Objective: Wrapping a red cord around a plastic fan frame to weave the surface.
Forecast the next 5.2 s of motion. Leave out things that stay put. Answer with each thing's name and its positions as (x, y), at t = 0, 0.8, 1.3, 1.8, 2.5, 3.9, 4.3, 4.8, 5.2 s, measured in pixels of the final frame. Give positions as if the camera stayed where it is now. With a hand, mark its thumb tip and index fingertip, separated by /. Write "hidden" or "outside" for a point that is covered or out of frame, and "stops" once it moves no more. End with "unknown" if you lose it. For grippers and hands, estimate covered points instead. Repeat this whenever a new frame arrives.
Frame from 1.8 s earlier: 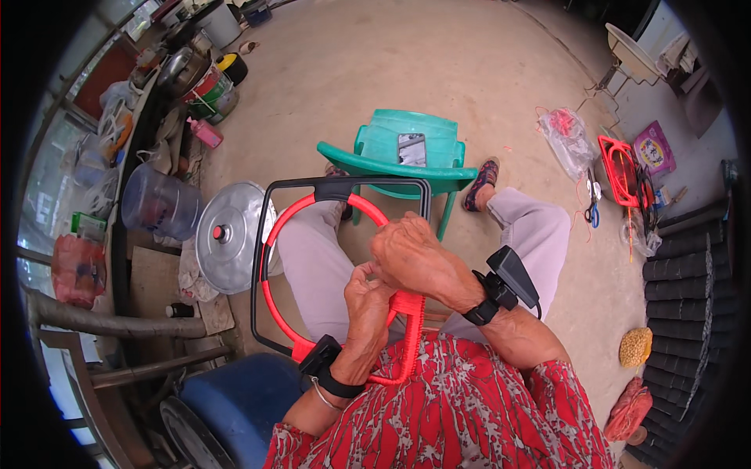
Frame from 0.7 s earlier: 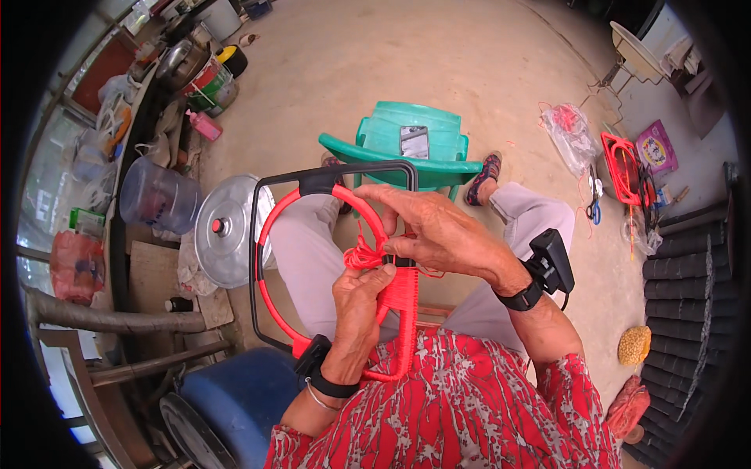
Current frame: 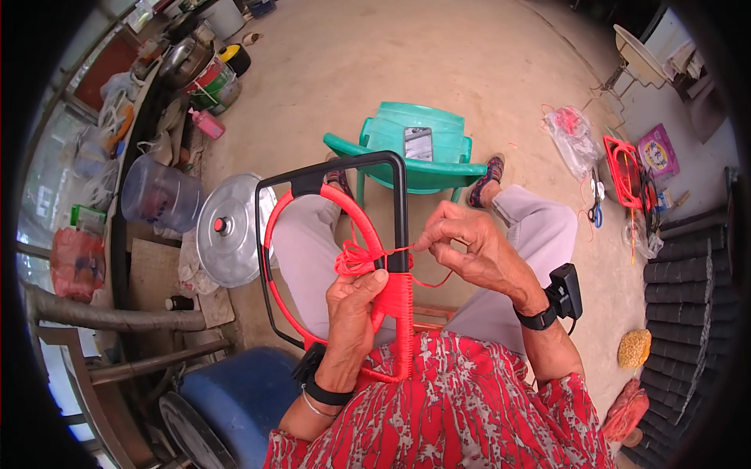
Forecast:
bundle of red cord: (359, 257) (357, 262) (470, 212) (370, 261) (368, 263) (574, 271) (563, 263) (516, 258) (535, 282)
right hand: (443, 251)/(427, 251) (373, 254)/(366, 246) (483, 205)/(479, 202) (394, 256)/(379, 249) (417, 322)/(412, 319) (562, 270)/(570, 282) (551, 267)/(552, 246) (495, 256)/(506, 277) (520, 276)/(530, 295)

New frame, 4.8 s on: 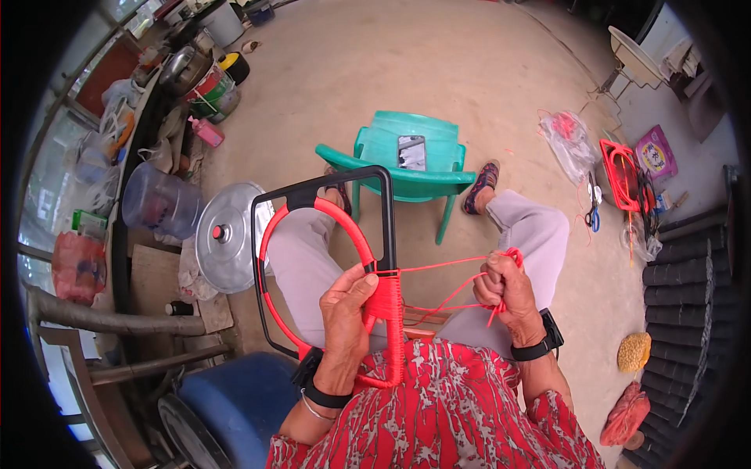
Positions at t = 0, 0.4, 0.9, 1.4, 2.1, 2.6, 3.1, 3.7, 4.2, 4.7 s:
bundle of red cord: (509, 265) (529, 289) (537, 288) (535, 296) (522, 284) (389, 276) (352, 266) (352, 275) (362, 267) (363, 267)
left hand: (375, 279)/(374, 265) (376, 274)/(381, 269) (382, 278)/(400, 274) (394, 290)/(401, 288) (381, 276)/(397, 282) (387, 274)/(398, 273) (381, 274)/(386, 267) (386, 281)/(391, 270) (389, 276)/(397, 270) (388, 277)/(397, 276)
right hand: (488, 263)/(499, 284) (513, 283)/(524, 302) (521, 285)/(531, 302) (517, 294)/(528, 310) (521, 290)/(519, 278) (398, 278)/(386, 261) (356, 277)/(343, 238) (379, 279)/(362, 265) (377, 270)/(370, 263) (378, 268)/(374, 260)

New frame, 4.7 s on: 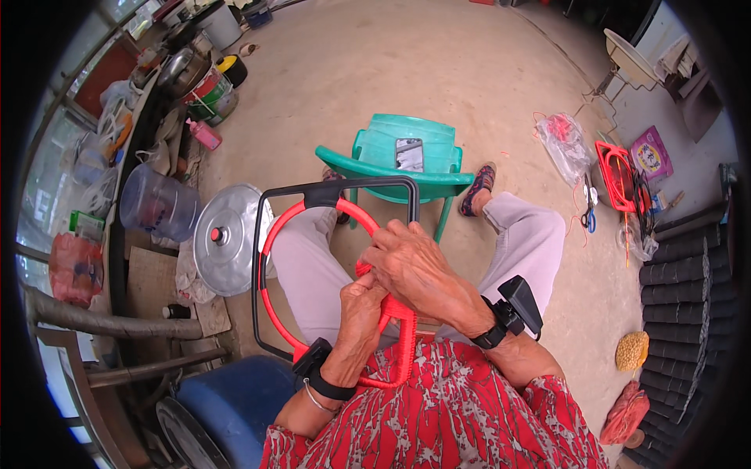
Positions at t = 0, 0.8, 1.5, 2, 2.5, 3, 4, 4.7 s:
black and red plastic fan frame: (336, 279) (334, 279) (334, 281) (334, 275) (339, 268) (345, 270) (349, 268) (349, 253)
bundle of red cord: (364, 267) (361, 269) (361, 269) (434, 244) (495, 247) (456, 276) (455, 278) (456, 269)
left hand: (388, 278)/(398, 276) (387, 281)/(395, 278) (388, 280)/(396, 281) (379, 276)/(387, 275) (379, 281)/(386, 277) (400, 290)/(401, 277) (409, 274)/(417, 273) (409, 272)/(420, 267)
right hand: (379, 268)/(375, 261) (381, 273)/(372, 261) (382, 276)/(373, 265) (446, 248)/(425, 234) (493, 261)/(469, 241) (436, 291)/(446, 307) (437, 291)/(445, 307) (435, 285)/(437, 302)

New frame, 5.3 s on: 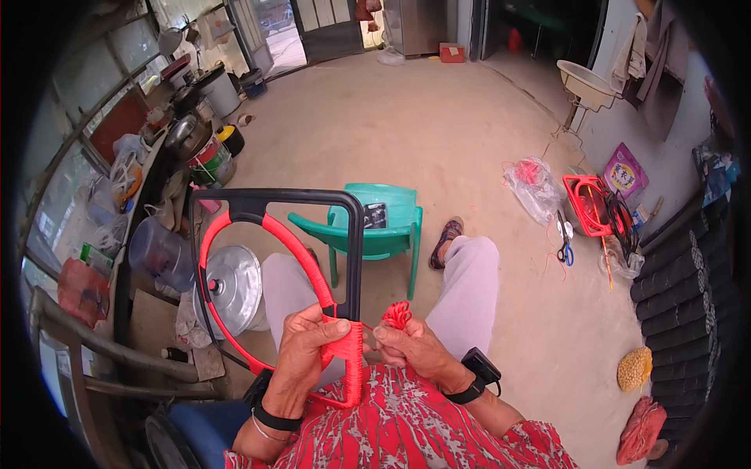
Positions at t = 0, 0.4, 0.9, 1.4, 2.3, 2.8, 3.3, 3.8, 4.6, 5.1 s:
black and red plastic fan frame: (279, 293) (274, 309) (277, 311) (297, 305) (311, 306) (309, 305) (311, 303) (313, 302) stops
bundle of red cord: (397, 317) (395, 335) (410, 345) (423, 343) (450, 325) (381, 309) (355, 314) (380, 310) stops
left hand: (347, 322)/(350, 313) (332, 334)/(335, 325) (359, 342)/(358, 331) (378, 339)/(378, 331) (379, 324)/(381, 326) (366, 323)/(383, 325) (366, 320)/(371, 308) (361, 316)/(367, 313) (353, 316)/(364, 312) (353, 315)/(362, 311)
right hand: (381, 329)/(380, 345) (378, 348)/(394, 365) (395, 358)/(401, 376) (406, 355)/(406, 372) (439, 334)/(448, 324) (392, 316)/(389, 299) (383, 324)/(366, 304) (433, 321)/(437, 312) (414, 338)/(410, 329) (426, 327)/(426, 325)

